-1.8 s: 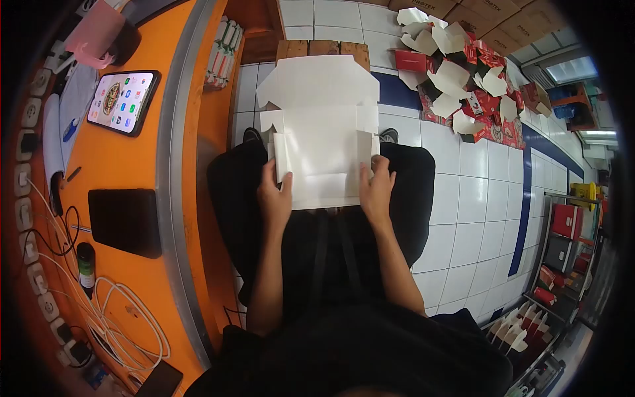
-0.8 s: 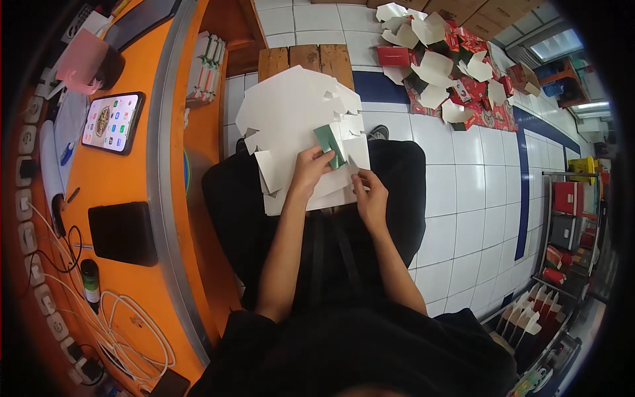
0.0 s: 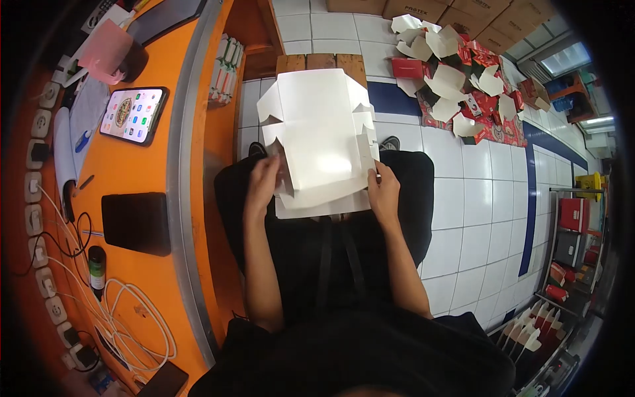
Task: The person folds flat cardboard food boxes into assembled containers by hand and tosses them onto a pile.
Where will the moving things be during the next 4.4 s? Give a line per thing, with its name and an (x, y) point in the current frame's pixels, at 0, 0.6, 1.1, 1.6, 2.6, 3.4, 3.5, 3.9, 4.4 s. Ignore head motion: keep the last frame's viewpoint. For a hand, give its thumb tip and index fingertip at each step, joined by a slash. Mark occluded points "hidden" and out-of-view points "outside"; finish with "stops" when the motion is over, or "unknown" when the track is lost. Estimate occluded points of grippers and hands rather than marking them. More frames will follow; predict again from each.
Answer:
white and red cardboard food box: (317, 139) (302, 135) (295, 136) (312, 141) (320, 149) (311, 163) (312, 160) (315, 161) (472, 23)
left hand: (277, 156)/(274, 153) (308, 152)/(303, 150) (303, 153)/(302, 154) (283, 157)/(294, 161) (291, 165)/(285, 163) (339, 157)/(336, 158) (322, 166)/(319, 159) (301, 201)/(298, 201) (284, 181)/(262, 169)
right hand: (373, 169)/(372, 160) (324, 211)/(324, 197) (329, 196)/(335, 189) (325, 194)/(330, 188) (361, 129)/(366, 127) (347, 164)/(355, 163) (350, 169)/(361, 153) (344, 193)/(351, 194) (439, 89)/(459, 78)

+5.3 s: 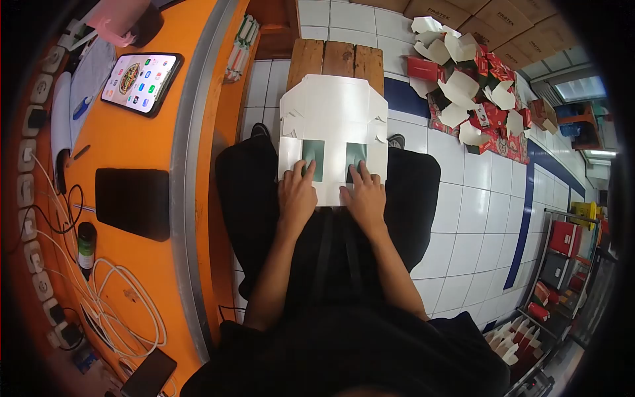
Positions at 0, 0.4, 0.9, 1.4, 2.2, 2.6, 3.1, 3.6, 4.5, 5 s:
white and red cardboard food box: (332, 142) (335, 141) (330, 136) (331, 139) (328, 134) (308, 126) (331, 126) (328, 137) (342, 146) (323, 148)
left hand: (307, 186)/(312, 162) (325, 165)/(322, 154) (355, 159)/(356, 155) (362, 186)/(364, 170) (322, 160)/(318, 156) (311, 140)/(308, 142) (336, 158)/(328, 152) (297, 146)/(298, 151) (308, 157)/(300, 163) (367, 173)/(353, 174)
right hand: (345, 187)/(355, 167) (356, 187)/(359, 168) (374, 190)/(379, 184) (368, 174)/(371, 169) (381, 174)/(385, 161) (339, 205)/(339, 188) (338, 185)/(344, 185) (319, 188)/(322, 178) (396, 135)/(405, 130) (376, 140)/(379, 144)

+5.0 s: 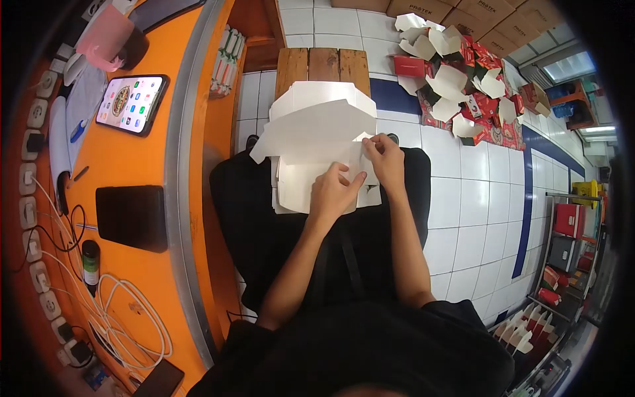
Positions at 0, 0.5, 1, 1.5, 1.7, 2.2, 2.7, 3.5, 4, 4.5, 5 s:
white and red cardboard food box: (313, 154) (312, 170) (318, 166) (432, 46) (478, 20) (483, 45) hidden hidden hidden hidden hidden
white and red cardboard food box: hidden (324, 108) (324, 108) (324, 108) (324, 108) (326, 146) (326, 147) (323, 139) (322, 139) (321, 141) (320, 134)
left hand: (359, 174)/(345, 176) (344, 165)/(347, 169) (303, 214)/(297, 205) (287, 180)/(271, 152) (280, 178)/(260, 164) (298, 184)/(280, 161) (302, 186)/(302, 169) (358, 168)/(357, 158) (360, 178)/(358, 165) (282, 164)/(278, 162) (313, 156)/(309, 153)
right hand: (365, 141)/(369, 145) (349, 169)/(354, 171) (353, 201)/(358, 195) (438, 100)/(443, 89) (435, 95)/(458, 81) (361, 179)/(369, 161) (350, 192)/(351, 169) (373, 186)/(374, 180) (366, 171)/(372, 169) (373, 172)/(373, 162) (380, 171)/(382, 158)

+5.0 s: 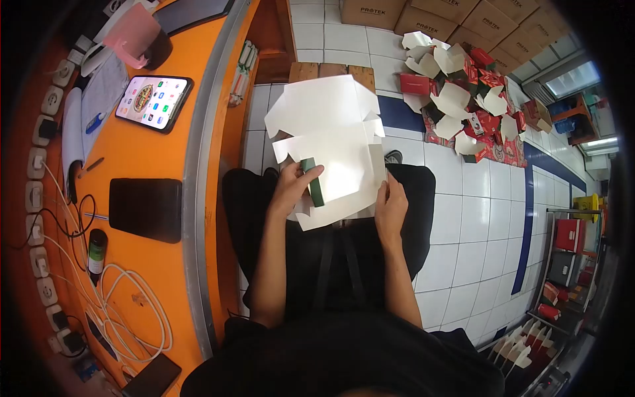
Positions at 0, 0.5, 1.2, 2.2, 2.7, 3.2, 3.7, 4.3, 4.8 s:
white and red cardboard food box: (327, 147) (314, 149) (338, 160) (344, 165) (331, 155) (322, 168) (321, 171) (328, 167) (471, 38)
left hand: (321, 167)/(317, 163) (319, 158)/(318, 161) (297, 157)/(299, 162) (313, 174)/(314, 184) (325, 174)/(315, 180) (359, 172)/(349, 175) (345, 172)/(343, 172) (306, 206)/(307, 203) (295, 191)/(275, 179)
right hand: (383, 183)/(386, 170) (339, 197)/(345, 196) (324, 204)/(327, 192) (312, 194)/(314, 174) (371, 146)/(375, 142) (363, 153)/(367, 157) (361, 174)/(367, 164) (353, 199)/(360, 200) (408, 153)/(426, 147)

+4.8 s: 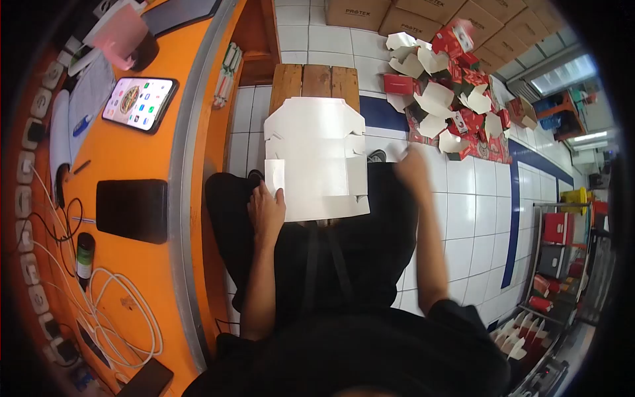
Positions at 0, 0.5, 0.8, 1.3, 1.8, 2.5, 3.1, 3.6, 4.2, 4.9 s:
white and red cardboard food box: (454, 38) (468, 61) stops
white and red cardboard food box: (316, 159) (316, 159) (316, 160) (316, 161) (315, 160) (313, 155) (321, 155) (307, 145) (325, 146) (337, 169)
left hand: (279, 192)/(259, 181) (287, 192)/(280, 175) (293, 202)/(298, 179) (303, 204)/(291, 169) (334, 180)/(329, 167) (346, 181)/(343, 169) (286, 166)/(286, 167) (311, 164)/(307, 164) (310, 167)/(311, 168) (301, 182)/(299, 180)
right hand: (391, 151)/(409, 145) (349, 192)/(358, 175) (336, 202)/(342, 180) (338, 204)/(341, 182) (339, 207)/(344, 182) (350, 195)/(352, 190) (368, 192)/(368, 181) (328, 215)/(333, 194) (328, 197)/(333, 196) (311, 196)/(311, 180)

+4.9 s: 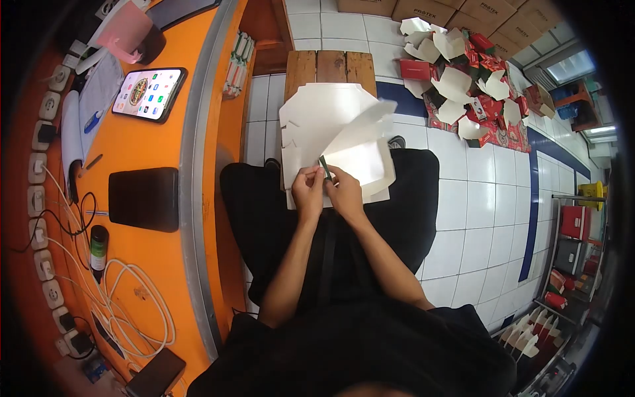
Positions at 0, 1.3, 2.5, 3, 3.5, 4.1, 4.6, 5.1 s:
white and red cardboard food box: (355, 154) (323, 166) (484, 43) stops
white and red cardboard food box: (319, 114) (319, 114) (333, 145) (332, 143) (333, 146) (334, 148) (333, 139) (343, 140)
left hand: (319, 168)/(316, 166) (350, 153)/(354, 160) (303, 182)/(299, 160) (318, 184)/(306, 156) (331, 198)/(312, 174) (357, 160)/(361, 162) (369, 175)/(370, 167) (293, 149)/(289, 144)
right hand: (329, 182)/(329, 166) (354, 165)/(358, 155) (365, 180)/(375, 160) (348, 188)/(364, 153) (349, 184)/(363, 168) (374, 190)/(394, 173) (371, 186)/(374, 182) (383, 180)/(385, 171)

